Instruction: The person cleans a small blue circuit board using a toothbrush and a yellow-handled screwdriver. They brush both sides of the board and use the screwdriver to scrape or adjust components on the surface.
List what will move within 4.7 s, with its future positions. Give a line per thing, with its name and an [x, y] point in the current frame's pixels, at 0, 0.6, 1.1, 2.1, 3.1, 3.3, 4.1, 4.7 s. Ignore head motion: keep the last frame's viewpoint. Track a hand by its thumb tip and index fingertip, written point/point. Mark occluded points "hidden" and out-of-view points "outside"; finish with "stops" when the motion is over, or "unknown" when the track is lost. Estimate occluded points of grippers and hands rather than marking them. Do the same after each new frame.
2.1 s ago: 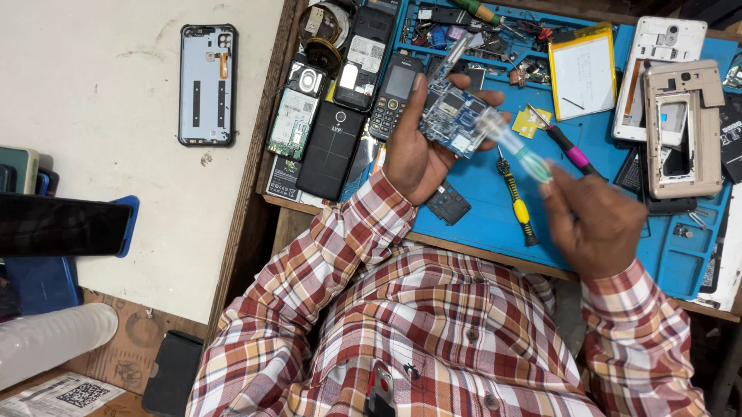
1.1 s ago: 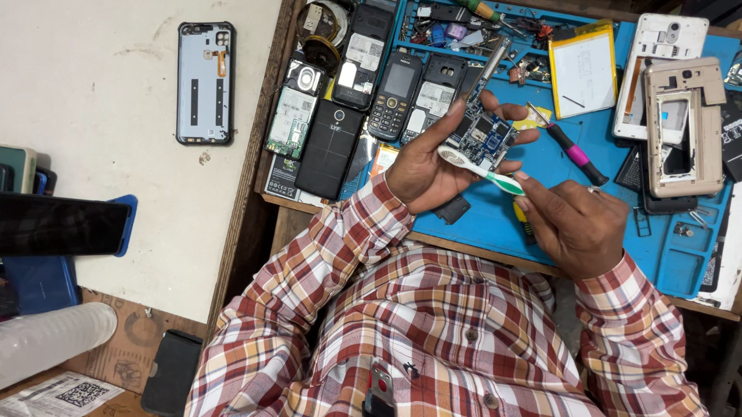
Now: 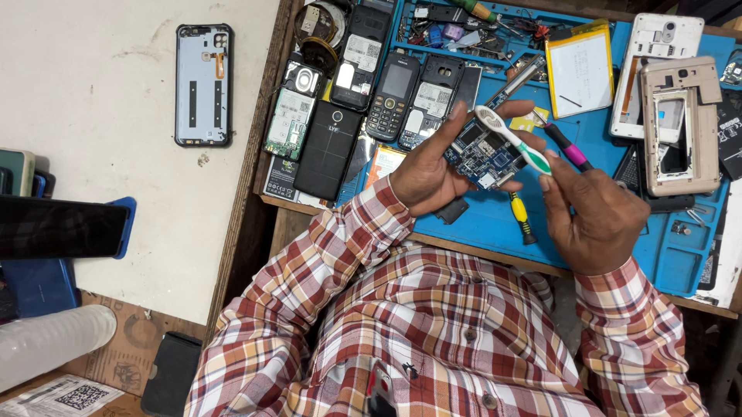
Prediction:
small blue circuit board: [487, 153] [460, 118] [455, 118] [490, 152] [532, 156] [531, 155] [584, 133] [589, 133]
white and green toothbrush: [529, 153] [513, 170] [528, 167] [596, 135] [539, 122] [536, 122] [615, 94] [621, 98]
left hand: [456, 100]/[526, 105] [416, 83]/[473, 75] [413, 81]/[465, 86] [504, 175]/[521, 121] [507, 153]/[512, 119] [506, 151]/[511, 117] [499, 156]/[509, 106] [477, 163]/[521, 121]
right hand: [547, 175]/[553, 152] [531, 193]/[532, 173] [549, 190]/[548, 171] [599, 184]/[616, 154] [572, 170]/[554, 180] [567, 174]/[552, 181] [621, 159]/[600, 167] [628, 161]/[604, 169]

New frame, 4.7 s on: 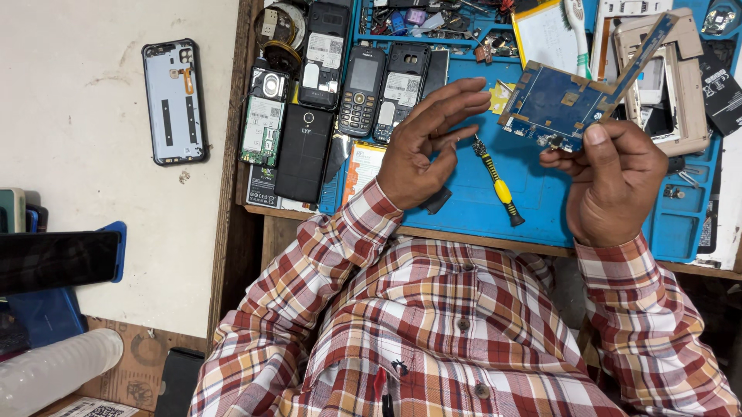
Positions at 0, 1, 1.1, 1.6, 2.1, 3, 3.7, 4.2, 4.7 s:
small blue circuit board: [555, 104] [559, 106] [559, 106] [533, 115] [524, 122] [529, 118] [522, 118] [513, 115] [511, 113]
white and green toothbrush: [582, 64] [588, 65] [587, 66] [558, 75] [545, 84] [546, 81] [533, 87] [582, 109] [577, 112]
left hand: [447, 149]/[480, 101] [454, 135]/[471, 82] [447, 139]/[477, 94] [482, 153]/[482, 100] [481, 159]/[475, 84] [485, 156]/[487, 138] [489, 155]/[491, 142] [477, 157]/[479, 147] [475, 153]/[480, 140]
right hand: [597, 128]/[575, 139] [599, 129]/[579, 139] [599, 129]/[579, 139] [572, 138]/[556, 144] [566, 136]/[552, 142] [573, 134]/[558, 149] [558, 143]/[546, 150] [538, 155]/[561, 151] [537, 160]/[555, 146]

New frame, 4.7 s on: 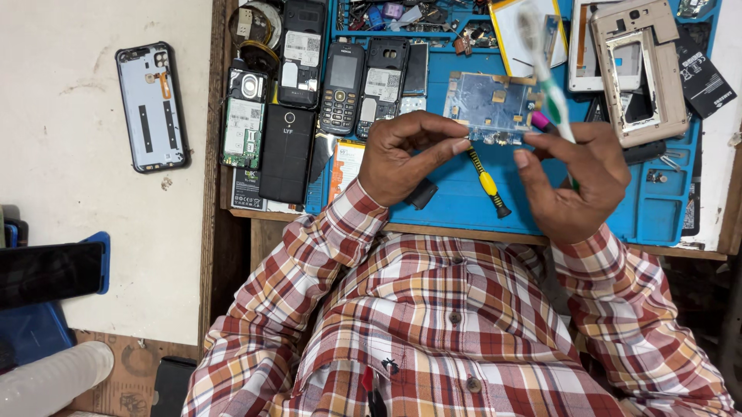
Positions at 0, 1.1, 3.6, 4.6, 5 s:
small blue circuit board: [489, 105] [501, 103] [503, 109] [490, 121] [485, 123]
white and green toothbrush: [554, 102] [577, 85] [537, 60] [528, 69] [525, 76]
left hand: [456, 148]/[460, 135] [452, 146]/[458, 135] [71, 122]/outside [442, 119]/[458, 89] [442, 119]/[456, 89]
right hand: [518, 152]/[535, 137] [532, 138]/[547, 130] [544, 123]/[531, 119] [541, 128]/[530, 127] [538, 134]/[528, 133]

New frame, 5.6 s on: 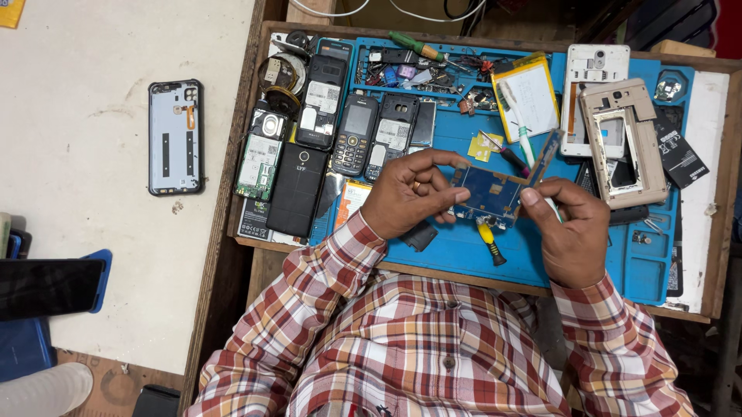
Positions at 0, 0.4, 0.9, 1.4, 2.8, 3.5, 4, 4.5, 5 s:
small blue circuit board: [489, 195] [489, 197] [502, 179] [504, 180] [488, 198] [484, 201] [496, 190] stops
white and green toothbrush: [526, 148] [522, 148] [550, 137] [553, 138] [527, 148] [524, 150] [533, 145] [538, 139] [540, 138]
left hand: [461, 195]/[466, 166] [464, 202]/[467, 171] [462, 206]/[470, 149] [462, 209]/[469, 164] [461, 195]/[470, 162] [459, 194]/[468, 172] [452, 182]/[471, 153] [451, 194]/[470, 155] [450, 194]/[470, 154]
right hand: [526, 194]/[522, 199] [533, 192]/[523, 202] [552, 184]/[539, 189] [551, 184]/[542, 190] [533, 196]/[527, 207] [529, 197]/[521, 205] [540, 187]/[529, 192] [542, 183]/[534, 191] [542, 182]/[535, 190]

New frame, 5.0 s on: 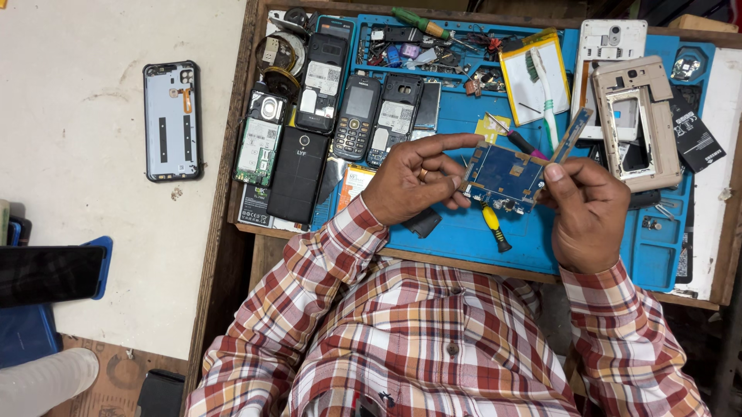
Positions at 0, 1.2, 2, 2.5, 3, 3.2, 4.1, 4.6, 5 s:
small blue circuit board: [506, 175] [490, 168] [491, 168] [487, 167] [484, 166] [483, 168] [484, 164] [496, 169] [496, 168]
white and green toothbrush: [551, 122] [517, 130] [508, 134] [507, 128] [575, 129] [548, 146] [536, 157] [488, 177] [488, 177]
left hand: [456, 181]/[476, 138] [456, 159]/[467, 133] [465, 178]/[456, 153] [463, 176]/[453, 151] [459, 168]/[467, 134] [458, 167]/[469, 133] [461, 170]/[469, 133] [467, 182]/[481, 142] [467, 182]/[481, 141]
right hand: [551, 168]/[544, 177] [529, 185]/[517, 186] [508, 198]/[506, 187] [518, 193]/[508, 192] [524, 193]/[544, 176] [521, 199]/[528, 184] [509, 196]/[517, 184] [484, 210]/[485, 197] [484, 210]/[485, 199]

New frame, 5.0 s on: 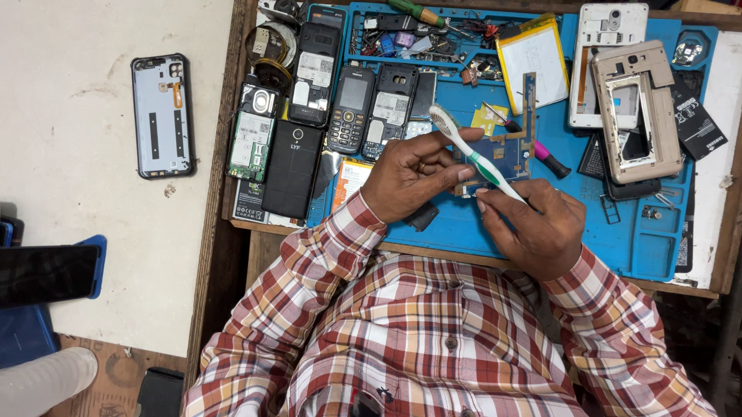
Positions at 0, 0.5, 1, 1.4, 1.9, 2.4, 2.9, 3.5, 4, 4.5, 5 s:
small blue circuit board: [494, 160] [495, 163] [494, 163] [493, 164] [494, 152] [497, 159] [485, 166] [486, 172] [500, 170] [480, 149] [475, 150]
white and green toothbrush: [486, 169] [476, 177] [473, 177] [471, 177] [577, 110] [543, 152] [528, 133] [525, 139] [535, 121] [553, 122] [549, 130]
left hand: [465, 175]/[478, 133] [457, 176]/[466, 172] [461, 177]/[473, 161] [459, 177]/[469, 166] [460, 166]/[468, 122] [484, 192]/[489, 169] [494, 210]/[494, 196] [473, 189]/[468, 182] [453, 159]/[464, 163] [431, 133]/[443, 150] [427, 128]/[441, 151]
right hand: [483, 203]/[483, 192] [476, 206]/[478, 195] [473, 207]/[477, 197] [472, 207]/[476, 198] [552, 167]/[550, 155] [512, 181]/[526, 170] [498, 186]/[512, 178] [499, 191]/[513, 181] [543, 170]/[530, 168] [534, 170]/[531, 155] [512, 179]/[518, 166]

